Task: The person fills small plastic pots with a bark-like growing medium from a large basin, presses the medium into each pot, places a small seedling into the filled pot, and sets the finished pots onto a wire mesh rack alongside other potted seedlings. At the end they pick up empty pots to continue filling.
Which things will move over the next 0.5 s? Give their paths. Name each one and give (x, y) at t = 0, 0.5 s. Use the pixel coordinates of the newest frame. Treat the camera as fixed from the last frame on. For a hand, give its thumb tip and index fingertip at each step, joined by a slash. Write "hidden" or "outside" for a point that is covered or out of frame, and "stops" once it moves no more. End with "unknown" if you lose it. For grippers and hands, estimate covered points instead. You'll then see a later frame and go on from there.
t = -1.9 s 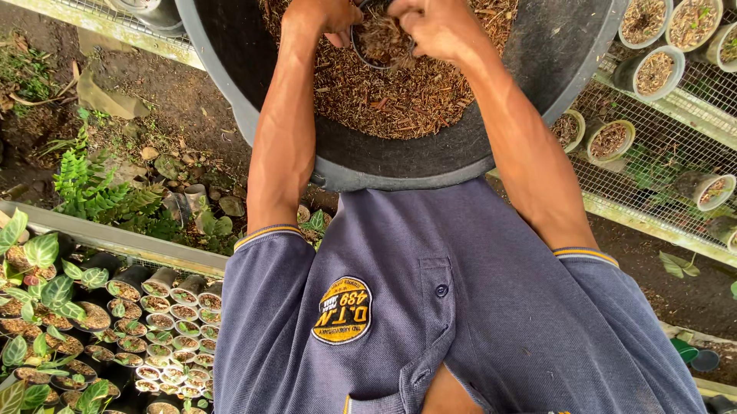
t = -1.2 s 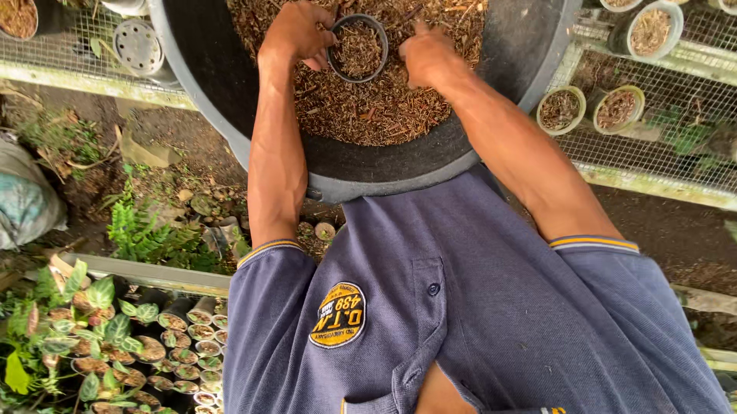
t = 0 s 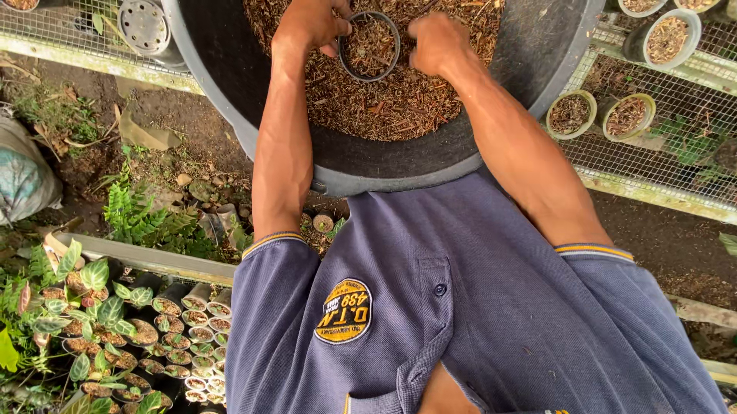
right hand: (416, 55)/(409, 40) (381, 34)/(372, 18)

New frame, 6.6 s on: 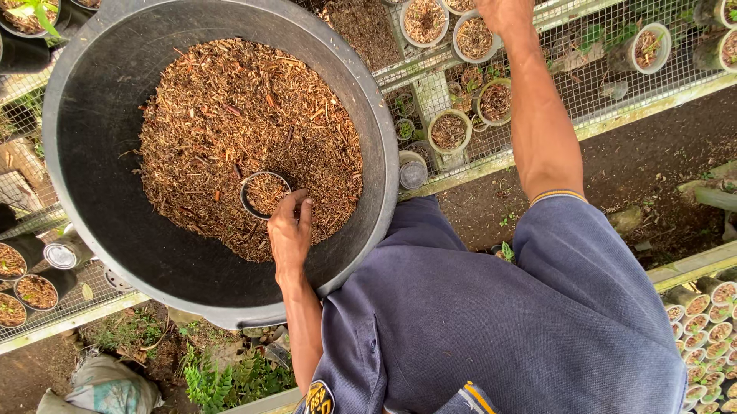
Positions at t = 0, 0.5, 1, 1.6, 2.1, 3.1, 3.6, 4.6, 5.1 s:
small black plastic pot: (266, 194) (266, 195) (244, 178) stops
left hand: (308, 199)/(304, 191) (308, 198)/(304, 191) (238, 204)/(232, 204) (261, 176)/(261, 162) (263, 163)/(251, 153) (266, 156)/(249, 142) (253, 163)/(228, 148) (265, 165)/(250, 151) (263, 163)/(249, 151)

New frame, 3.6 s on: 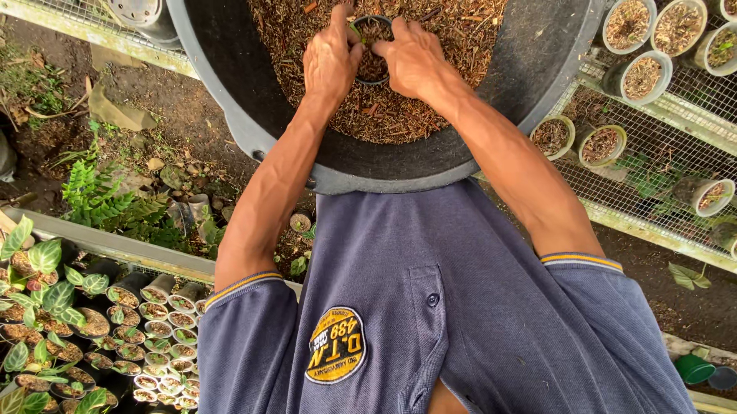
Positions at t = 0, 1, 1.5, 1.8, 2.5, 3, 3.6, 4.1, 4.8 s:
small green seedling: (363, 37) (373, 47) (370, 44) (372, 46) (371, 45) (372, 46) (377, 54) stops
left hand: (351, 42)/(348, 5) (359, 54)/(363, 28) (361, 50)/(363, 27) (367, 59)/(357, 37) (358, 46)/(363, 19) (353, 48)/(363, 15) (354, 25)/(352, 15) (340, 39)/(343, 40) (366, 39)/(350, 37)
right hand: (401, 61)/(378, 57) (397, 56)/(387, 55) (420, 46)/(416, 52) (410, 105)/(407, 89) (416, 34)/(414, 15) (389, 27)/(376, 35) (389, 22)/(373, 18) (411, 54)/(410, 57) (429, 95)/(417, 85)

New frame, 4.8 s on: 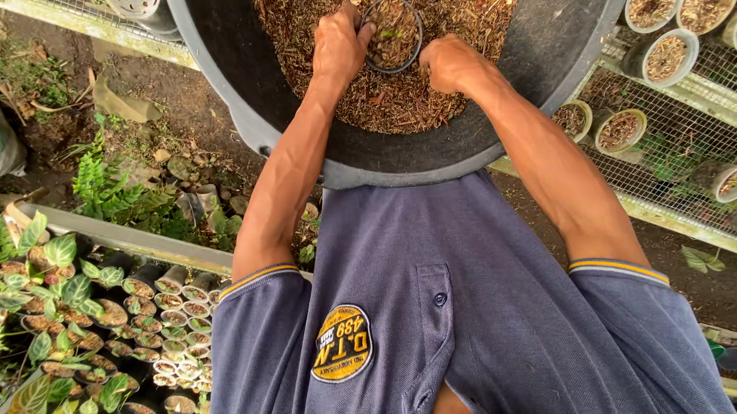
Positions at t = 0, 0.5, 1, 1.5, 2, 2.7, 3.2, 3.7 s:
left hand: (372, 21)/(355, 19) (358, 13)/(344, 11) (384, 38)/(394, 25) (385, 46)/(386, 36) (372, 8)/outside (374, 53)/(351, 4) (374, 18)/(367, 5) (368, 14)/(367, 11)
right hand: (438, 79)/(426, 69) (408, 57)/(399, 59) (421, 13)/(417, 11) (420, 16)/(420, 14) (398, 24)/(412, 18) (390, 54)/(408, 7) (384, 20)/(397, 19) (394, 7)/(392, 6)

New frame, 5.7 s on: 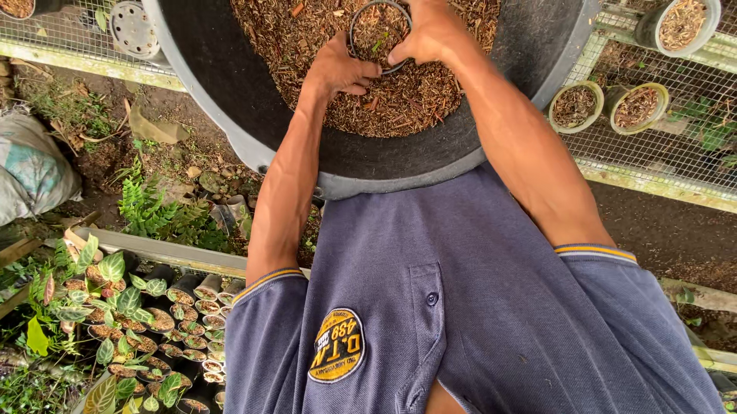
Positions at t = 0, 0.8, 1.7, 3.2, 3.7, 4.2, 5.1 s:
left hand: (379, 69)/(360, 48) (363, 27)/(363, 7) (376, 47)/outside (376, 52)/(353, 15) unknown
right hand: (393, 52)/outside (429, 72)/(435, 68) (408, 65)/(389, 62) (429, 26)/(417, 21) unknown

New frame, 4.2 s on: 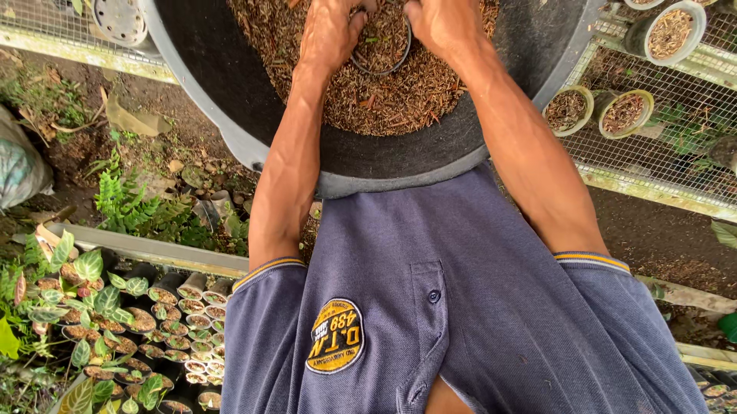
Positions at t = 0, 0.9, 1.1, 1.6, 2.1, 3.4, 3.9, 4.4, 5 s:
left hand: (366, 13)/(368, 3) (364, 4)/outside (368, 11)/outside (357, 16)/(354, 9) (353, 24)/(341, 24) (358, 1)/outside (345, 17)/(343, 13) outside outside
right hand: (411, 0)/(409, 13) (396, 9)/(401, 10) (382, 10)/(390, 12) (385, 15)/(389, 13) (396, 16)/(390, 18) (420, 11)/(398, 8) (427, 77)/(425, 72) (429, 8)/(417, 4) (392, 8)/outside

